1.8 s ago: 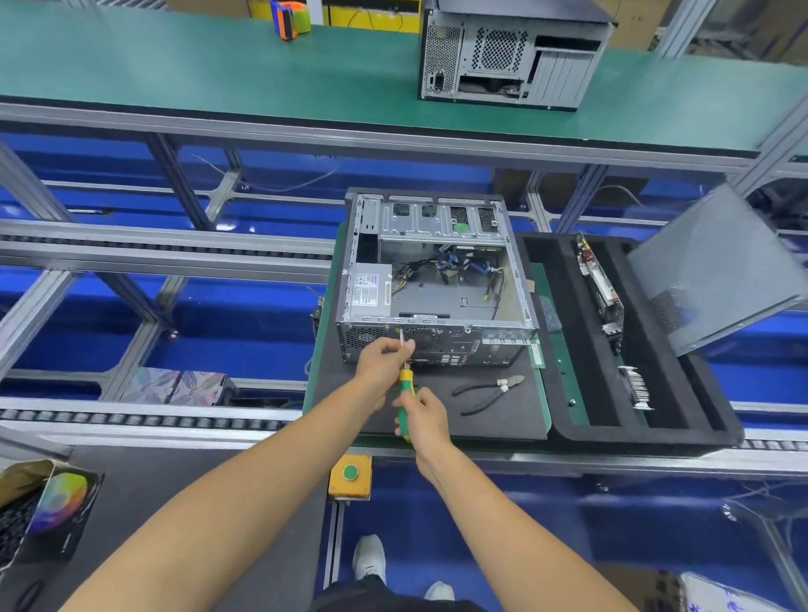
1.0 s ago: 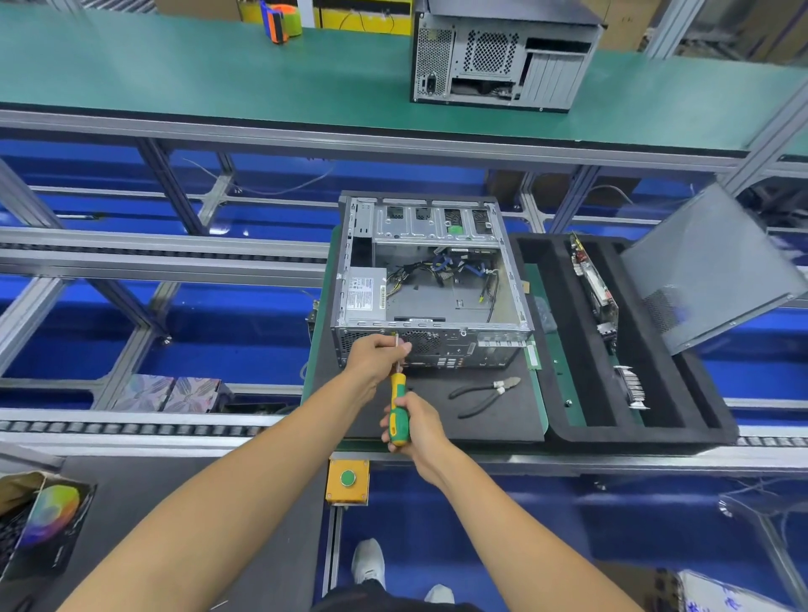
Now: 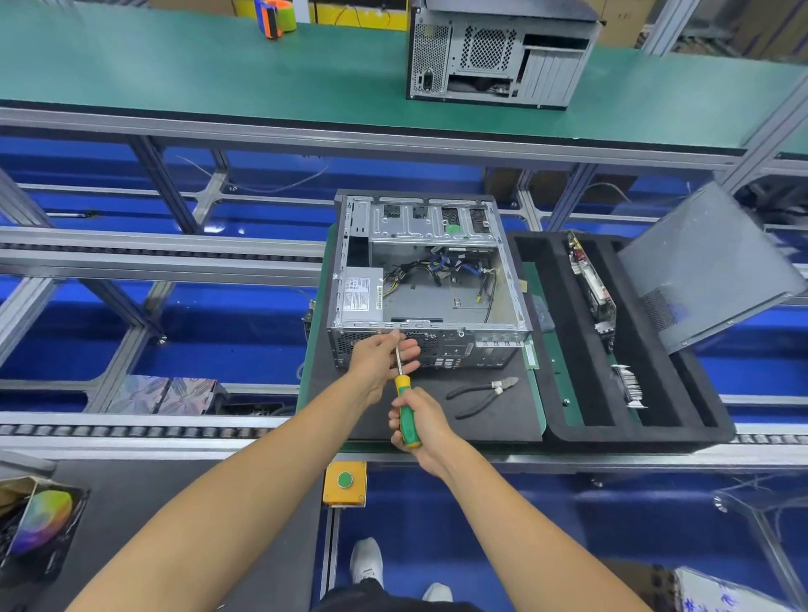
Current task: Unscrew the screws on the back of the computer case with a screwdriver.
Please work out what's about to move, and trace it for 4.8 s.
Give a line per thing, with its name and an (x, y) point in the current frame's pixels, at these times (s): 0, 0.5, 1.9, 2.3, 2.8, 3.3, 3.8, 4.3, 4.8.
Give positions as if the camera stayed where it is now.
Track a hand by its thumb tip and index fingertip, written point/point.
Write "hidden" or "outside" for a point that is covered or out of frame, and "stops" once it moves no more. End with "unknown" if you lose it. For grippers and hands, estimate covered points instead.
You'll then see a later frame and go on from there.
left hand: (398, 332)/(406, 340) (392, 341)/(406, 347) (401, 368)/(401, 364) (400, 367)/(401, 366) (398, 367)/(400, 365) (400, 368)/(399, 366) (394, 369)/(392, 367) (402, 374)/(391, 366) (393, 372)/(396, 366)
right hand: (394, 406)/(399, 404) (399, 414)/(406, 413) (398, 414)/(399, 416) (397, 414)/(397, 415) (395, 415)/(394, 415) (397, 413)/(395, 416) (397, 415)/(374, 427) (383, 412)/(391, 419) (386, 410)/(391, 417)

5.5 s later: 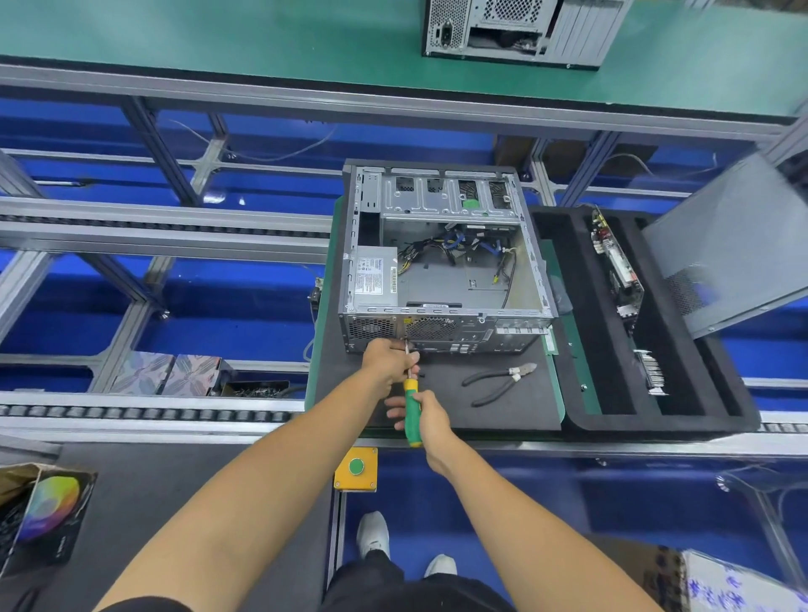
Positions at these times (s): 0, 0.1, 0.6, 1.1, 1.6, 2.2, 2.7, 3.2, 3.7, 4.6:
right hand: (416, 399)/(389, 407) (414, 399)/(389, 407) (401, 398)/(411, 407) (413, 400)/(397, 405) (406, 392)/(420, 406) (401, 403)/(396, 407) (403, 396)/(387, 406) (401, 394)/(405, 415) (403, 391)/(392, 410) (401, 400)/(414, 415)

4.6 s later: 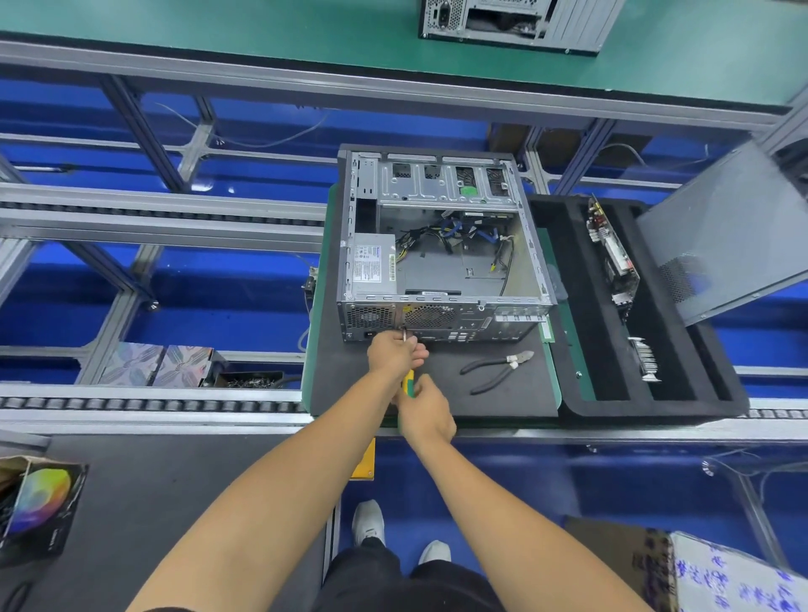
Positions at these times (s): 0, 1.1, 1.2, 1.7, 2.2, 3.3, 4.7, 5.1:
green and yellow screwdriver: (409, 382) (408, 383) (408, 383) (407, 381) (401, 382) (410, 380) (427, 388) (430, 384)
right hand: (400, 388)/(413, 403) (404, 402)/(395, 404) (407, 399)/(390, 404) (402, 392)/(411, 403) (397, 399)/(383, 409) (403, 395)/(411, 405) (420, 410)/(431, 415) (424, 402)/(436, 409)

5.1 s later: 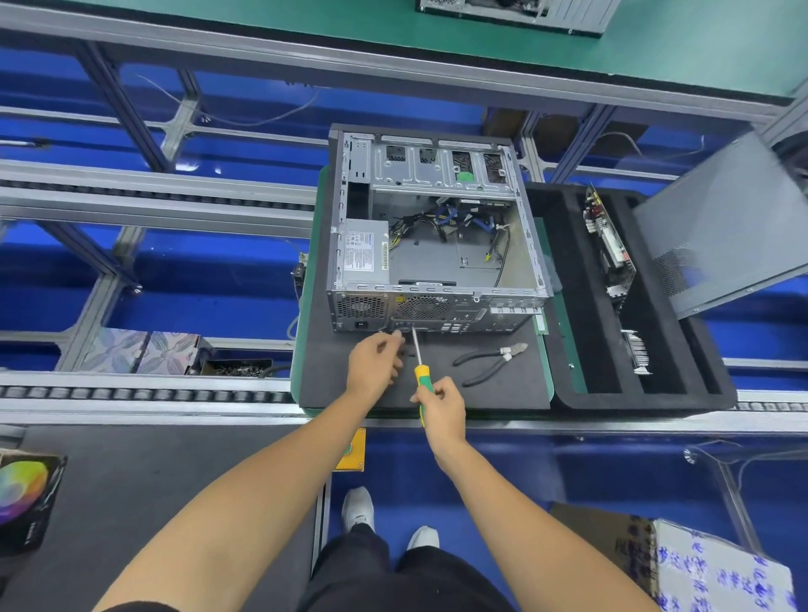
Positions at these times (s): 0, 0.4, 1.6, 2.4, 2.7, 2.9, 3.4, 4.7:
green and yellow screwdriver: (423, 376) (419, 378) (437, 372) stops
left hand: (399, 335)/(403, 345) (418, 359)/(427, 359) (445, 354)/(446, 352) (450, 357)/(443, 326) (448, 361)/(444, 322) (451, 361)/(446, 323) (450, 361)/(447, 323) (444, 364)/(447, 325)
right hand: (416, 394)/(429, 402) (431, 377)/(434, 382) (461, 305)/(440, 281) (469, 302)/(438, 295) stops

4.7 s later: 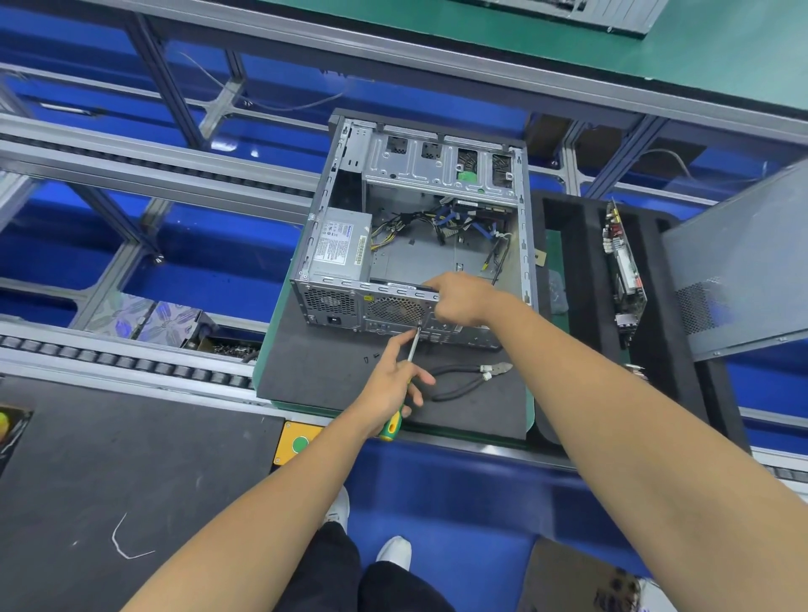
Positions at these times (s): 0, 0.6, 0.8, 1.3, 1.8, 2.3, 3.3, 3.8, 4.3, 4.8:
left hand: (412, 374)/(420, 333) (407, 367)/(419, 331) (408, 367)/(419, 331) (399, 369)/(416, 331) (418, 373)/(415, 362) (421, 376)/(419, 347) (421, 373)/(419, 362) (410, 376)/(402, 387) (430, 382)/(406, 388) (407, 370)/(418, 384)
right hand: (446, 313)/(415, 305) (443, 313)/(420, 304) (445, 313)/(417, 302) (444, 313)/(417, 307) (446, 312)/(416, 302) (447, 312)/(420, 306) (446, 312)/(420, 302) (449, 315)/(444, 314) stops

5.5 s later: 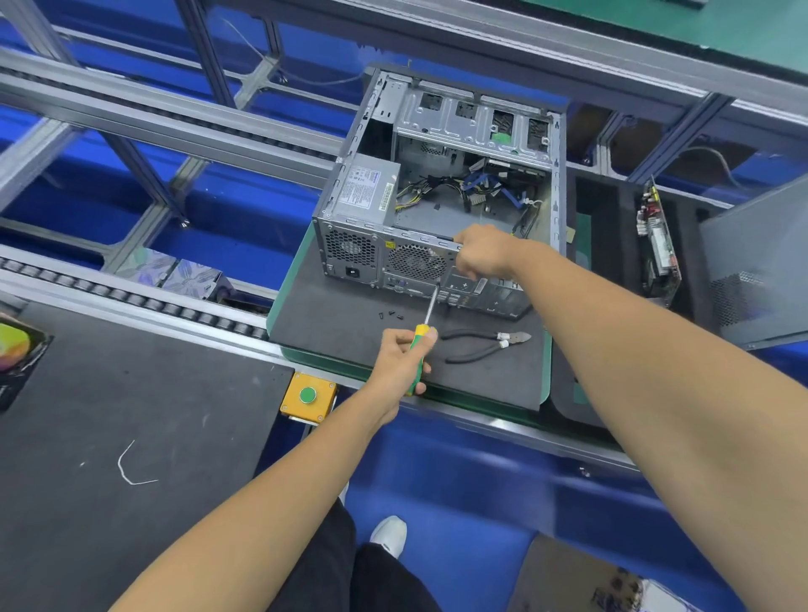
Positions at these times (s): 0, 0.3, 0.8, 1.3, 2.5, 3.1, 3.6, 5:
left hand: (430, 331)/(419, 341) (428, 336)/(410, 341) (421, 334)/(414, 343) (431, 349)/(416, 349) (428, 337)/(412, 347) (426, 335)/(427, 349) (418, 328)/(432, 345) (437, 326)/(423, 335)
right hand: (472, 274)/(456, 260) (464, 271)/(450, 249) (451, 267)/(440, 235) (454, 271)/(440, 247) stops

